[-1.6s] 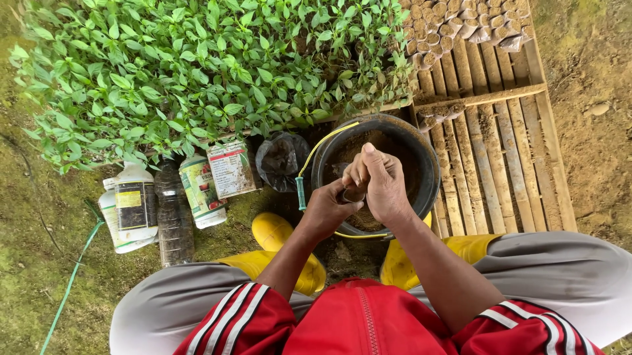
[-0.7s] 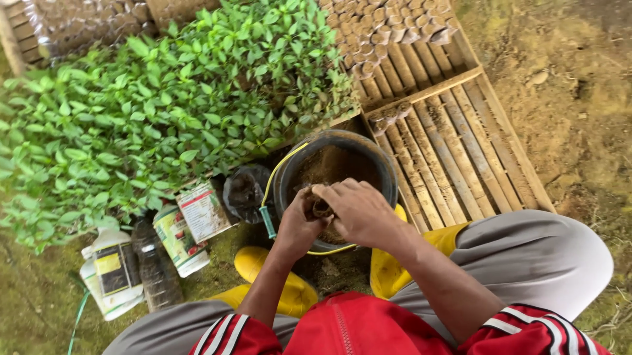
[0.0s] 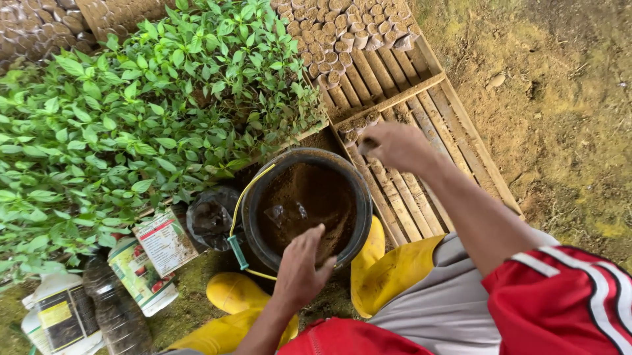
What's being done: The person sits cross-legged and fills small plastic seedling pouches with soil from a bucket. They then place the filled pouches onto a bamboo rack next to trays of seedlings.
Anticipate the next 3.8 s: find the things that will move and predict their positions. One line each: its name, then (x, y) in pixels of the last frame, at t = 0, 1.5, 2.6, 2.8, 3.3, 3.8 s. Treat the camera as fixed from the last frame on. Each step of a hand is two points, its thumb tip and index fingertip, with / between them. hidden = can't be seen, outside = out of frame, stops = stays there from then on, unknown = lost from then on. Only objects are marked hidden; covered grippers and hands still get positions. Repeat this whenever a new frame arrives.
small plastic seedling pouch: (369, 144) (396, 103) (380, 136) stops
small plastic seedling pouch: (301, 210) (301, 210) (302, 218) (293, 233) (287, 236) (287, 241)
left hand: (332, 261)/(320, 226) (339, 267)/(326, 233) (288, 257)/(288, 247) (280, 249)/(284, 238) (279, 245)/(285, 241) (285, 250)/(282, 242)
right hand: (372, 148)/(371, 150) (392, 118)/(398, 95) (315, 220)/(311, 223) (306, 237)/(307, 239) (298, 234)/(291, 235) (296, 240)/(295, 242)

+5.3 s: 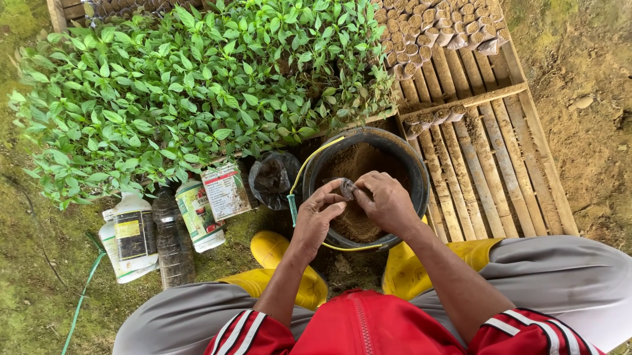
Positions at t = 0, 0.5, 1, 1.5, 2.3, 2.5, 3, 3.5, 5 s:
small plastic seedling pouch: (346, 188) (344, 194) (342, 196) (343, 195) (342, 197) (342, 200) (342, 201) (344, 200) (349, 202)
left hand: (343, 205)/(341, 182) (339, 203)/(340, 201) (333, 199)/(338, 189) (329, 191)/(338, 192) (325, 183)/(341, 191) (341, 196)/(345, 197) (332, 198)/(337, 199) (334, 191)/(347, 198) (361, 222)/(350, 210)
right hand: (356, 190)/(357, 192) (355, 193)/(357, 195) (354, 195)/(357, 196) (355, 194)/(357, 194) (354, 195)/(357, 198) (353, 195)/(355, 197) (352, 194)/(355, 193) (354, 196)/(357, 196) (368, 154)/(357, 171)

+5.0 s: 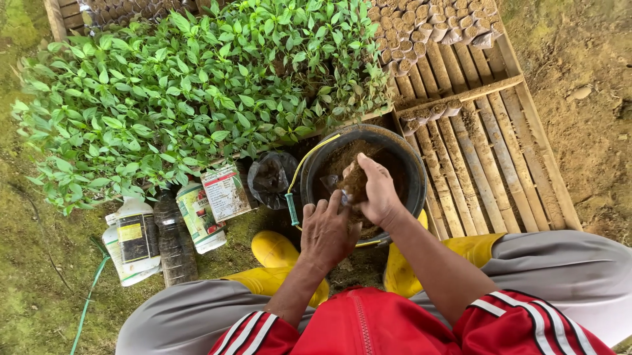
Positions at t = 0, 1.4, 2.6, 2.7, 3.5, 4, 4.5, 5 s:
left hand: (357, 219)/(346, 207) (356, 219)/(348, 200) (348, 208)/(347, 196) (346, 203)/(346, 195) (351, 213)/(346, 203) (361, 215)/(356, 207) (362, 213)/(355, 201) (361, 212)/(358, 201)
right hand: (362, 150)/(351, 168) (361, 169)/(345, 160) (333, 201)/(331, 196) (337, 206)/(332, 197) (373, 208)/(375, 201) (371, 144)/(368, 175) (362, 152)/(362, 186) (357, 156)/(355, 187)

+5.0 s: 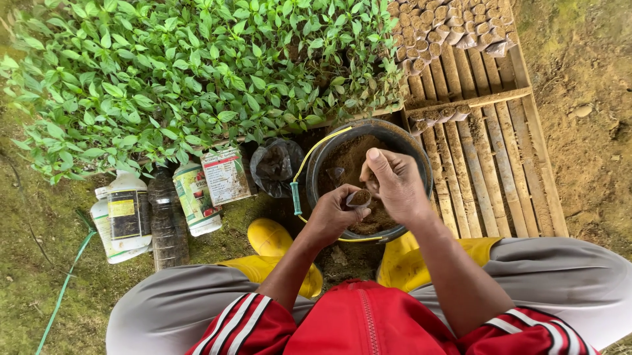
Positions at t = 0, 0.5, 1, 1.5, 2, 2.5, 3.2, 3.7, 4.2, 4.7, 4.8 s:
small plastic seedling pouch: (358, 199) (349, 202) (353, 203) (353, 204) (353, 204) (349, 197) (357, 207) (474, 115) (481, 106) (488, 97) (489, 97)
left hand: (367, 208)/(364, 197) (359, 208)/(361, 198) (362, 210)/(360, 199) (365, 208)/(359, 191) (363, 209)/(360, 191) (359, 209)/(356, 189) (364, 222)/(364, 176) (356, 204)/(350, 176) (352, 212)/(343, 180) stops
right hand: (375, 150)/(369, 182) (350, 193)/(371, 214) (372, 144)/(373, 179) (365, 158)/(377, 191) (362, 163)/(377, 198) (388, 189)/(364, 197) (367, 219)/(360, 200) (471, 122)/(468, 123) (490, 109)/(481, 104) (485, 106)/(490, 85) (485, 110)/(494, 85)

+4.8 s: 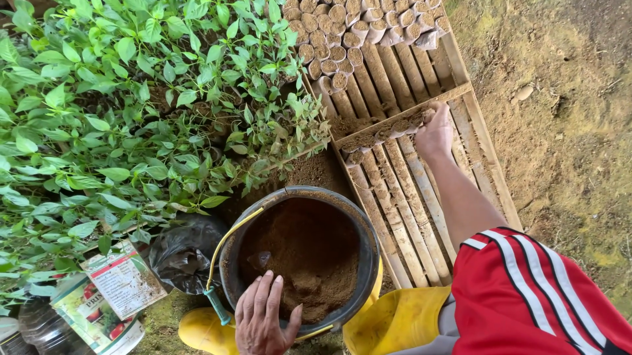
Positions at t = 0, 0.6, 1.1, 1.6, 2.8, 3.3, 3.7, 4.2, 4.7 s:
small plastic seedling pouch: (427, 116) (432, 120) (426, 179) stops
small plastic seedling pouch: (261, 259) (261, 259) (261, 259) (296, 267) (294, 293) (291, 312) (290, 292) (291, 302) (293, 296)
left hand: (299, 308)/(278, 278) (298, 304)/(275, 279) (242, 334)/(243, 310) (272, 325)/(265, 297) (289, 316)/(295, 311) (279, 318)/(288, 332) (269, 312)/(268, 306) (276, 324)/(281, 316) (279, 320)/(285, 312)
right hand: (426, 132)/(430, 102) (423, 126)/(432, 109) (302, 305)/(301, 294) (305, 299)/(301, 274) (310, 322)/(302, 303) (303, 332)/(289, 323) (307, 312)/(303, 314) (304, 318)/(303, 320) (312, 307)/(300, 295)

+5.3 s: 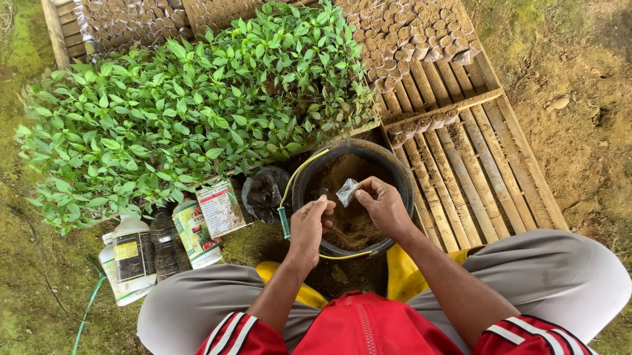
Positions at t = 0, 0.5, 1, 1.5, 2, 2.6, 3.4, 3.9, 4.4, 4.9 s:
small plastic seedling pouch: (347, 192) (343, 197) (342, 197) (341, 195) (333, 202) (339, 208) (341, 207) (336, 204) stops
left hand: (323, 198)/(332, 206) (329, 201)/(333, 201) (328, 197)/(338, 203) (324, 197)/(333, 192) (338, 213)/(336, 200) (345, 225)/(343, 210) (346, 226)/(346, 213) (343, 216)/(342, 206) (337, 217)/(325, 197) (347, 215)/(343, 202)
right hand: (360, 192)/(355, 194) (356, 196)/(351, 196) (353, 194)/(350, 196) (354, 196)/(351, 198) (345, 209)/(355, 191) (365, 164)/(355, 176) (344, 179)/(346, 199) (344, 215)/(335, 191) (338, 210)/(335, 195) (338, 204)/(331, 191)

